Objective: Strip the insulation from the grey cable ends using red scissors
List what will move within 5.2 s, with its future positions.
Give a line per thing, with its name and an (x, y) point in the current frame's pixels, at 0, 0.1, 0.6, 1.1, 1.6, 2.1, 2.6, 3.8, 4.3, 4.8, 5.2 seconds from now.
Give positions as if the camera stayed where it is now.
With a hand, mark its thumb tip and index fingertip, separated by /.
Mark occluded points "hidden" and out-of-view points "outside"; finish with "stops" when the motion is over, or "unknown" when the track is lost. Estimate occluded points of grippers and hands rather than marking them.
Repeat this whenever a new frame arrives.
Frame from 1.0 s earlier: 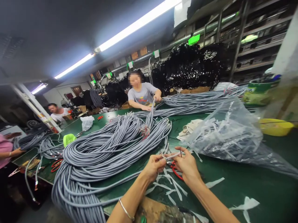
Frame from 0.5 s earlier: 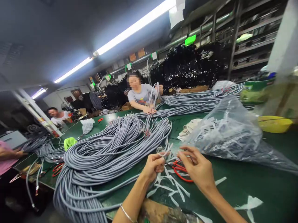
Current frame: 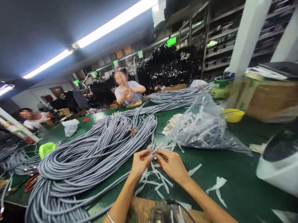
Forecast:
grey cable: (153, 153) (151, 153) (152, 153) (152, 154) (153, 157) (154, 160) (155, 157) (155, 155) (166, 171) (149, 154) (154, 156)
left hand: (154, 155)/(154, 151) (152, 153)/(152, 151) (151, 153)/(155, 155) (151, 154)/(156, 155) (152, 154)/(157, 161) (155, 157)/(158, 161) (156, 158)/(158, 158) (156, 160)/(157, 159) (161, 169)/(160, 172) (152, 156)/(151, 152) (154, 157)/(153, 158)
right hand: (157, 155)/(152, 156) (155, 159)/(152, 162) (160, 150)/(160, 154) (159, 151)/(158, 153) (159, 154)/(159, 158) (156, 156)/(160, 162) (156, 152)/(159, 157) (159, 146)/(162, 152) unknown

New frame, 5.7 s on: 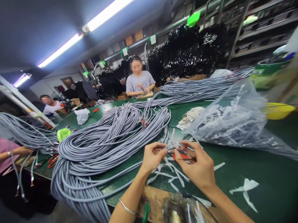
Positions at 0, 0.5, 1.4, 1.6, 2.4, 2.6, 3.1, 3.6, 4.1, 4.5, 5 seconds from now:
grey cable: (169, 147) (172, 149) (169, 150) (169, 151) (168, 157) (168, 157) (165, 153) (161, 146) (167, 148) (164, 148) (166, 151)
left hand: (171, 149)/(167, 148) (174, 152)/(168, 148) (177, 154)/(174, 151) (179, 154)/(176, 156) (177, 163)/(177, 164) (175, 164)/(174, 165) (168, 159)/(167, 162) (167, 156)/(166, 144) (170, 151)/(165, 150) (166, 144)/(162, 151) (166, 151)/(163, 155)
right hand: (176, 150)/(177, 143) (175, 145)/(179, 138) (172, 147)/(172, 140) (175, 145)/(174, 142) (169, 150)/(171, 156) (168, 148)/(171, 154) (169, 150)/(170, 156) (171, 147)/(171, 141) (169, 150)/(165, 151) (181, 148)/(178, 148) (168, 147)/(169, 151)

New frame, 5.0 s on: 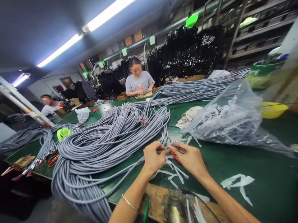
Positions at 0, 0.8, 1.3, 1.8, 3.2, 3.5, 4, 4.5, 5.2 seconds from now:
grey cable: (166, 149) (158, 154) (168, 149) (169, 148) (168, 146) (161, 148) (164, 147) (164, 147) (172, 147)
thin dark pick tool: (185, 149) (186, 152) (183, 154) hidden (180, 155) (177, 159) (181, 154) (185, 149) hidden
left hand: (166, 149)/(163, 153) (151, 133)/(157, 144) (169, 149)/(168, 154) (163, 149)/(168, 150) (171, 144)/(170, 147) (161, 137)/(163, 145) (162, 142)/(162, 145) (159, 139)/(159, 140) (172, 144)/(173, 153)
right hand: (168, 145)/(169, 149) (175, 144)/(174, 148) (172, 145)/(172, 144) (173, 143)/(171, 144) (174, 146)/(168, 148) (169, 154)/(164, 159) (191, 136)/(192, 144) (171, 144)/(170, 148) (176, 142)/(172, 144)

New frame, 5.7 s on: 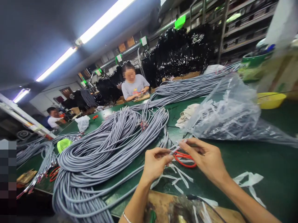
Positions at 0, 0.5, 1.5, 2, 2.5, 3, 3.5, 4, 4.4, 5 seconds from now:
grey cable: (172, 151) (174, 153) (169, 151) (172, 152) (173, 153) (175, 153) (172, 151) (172, 152) (159, 149) (166, 152)
left hand: (177, 155)/(173, 153) (174, 153)/(176, 153) (170, 150)/(170, 151) (172, 152)/(172, 153) (177, 155)/(175, 155) (176, 154)/(175, 157) (172, 151)/(171, 155) (171, 152)/(171, 156) (161, 146)/(161, 153) (163, 147)/(165, 152)
right hand: (178, 143)/(181, 147) (176, 141)/(181, 147) (177, 147)/(177, 150) (174, 149)/(175, 156) (175, 147)/(177, 154) (178, 146)/(180, 152) (174, 146)/(175, 153) (174, 147)/(176, 155) (202, 134)/(207, 147) (169, 152)/(172, 148)

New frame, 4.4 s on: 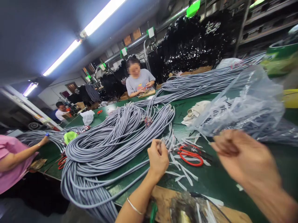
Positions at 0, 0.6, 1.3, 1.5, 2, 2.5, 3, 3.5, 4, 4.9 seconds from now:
grey cable: (164, 146) (171, 149) (173, 150) (176, 151) (178, 150) (178, 148) (174, 148) (172, 147) (169, 150) (172, 149)
thin dark pick tool: hidden (187, 155) (191, 151) (193, 150) (199, 150) (205, 150) (212, 151) (188, 156) (184, 159) hidden
left hand: (166, 143)/(165, 149) (169, 144)/(169, 150) (167, 142)/(169, 149) (173, 147)/(175, 151) (176, 148)/(177, 152) (177, 150)/(178, 146) (172, 147)/(177, 148) (169, 148)/(175, 143) (164, 147)/(169, 146) unknown
right hand: (214, 133)/(217, 146) (174, 149)/(178, 145) (177, 146)/(180, 148) (180, 144)/(182, 145) (182, 142)/(183, 143) (187, 145)/(183, 147) (200, 150)/(201, 164) (180, 147)/(177, 148) (176, 151)/(174, 156) (170, 150)/(174, 153)

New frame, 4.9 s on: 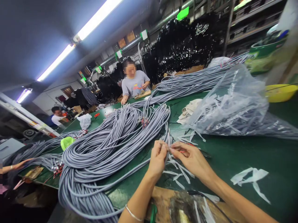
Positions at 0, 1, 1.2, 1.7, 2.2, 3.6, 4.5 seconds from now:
grey cable: (168, 148) (169, 148) (166, 150) (159, 151) (171, 149) (161, 149) (162, 153)
thin dark pick tool: hidden hidden hidden (177, 151) (195, 144) (205, 136) (178, 159)
right hand: (166, 149)/(170, 152) (169, 147)/(171, 149) (166, 151)/(169, 154) (165, 151)/(167, 153) (182, 138)/(188, 135) (196, 128)/(198, 133) (172, 152)/(167, 156)

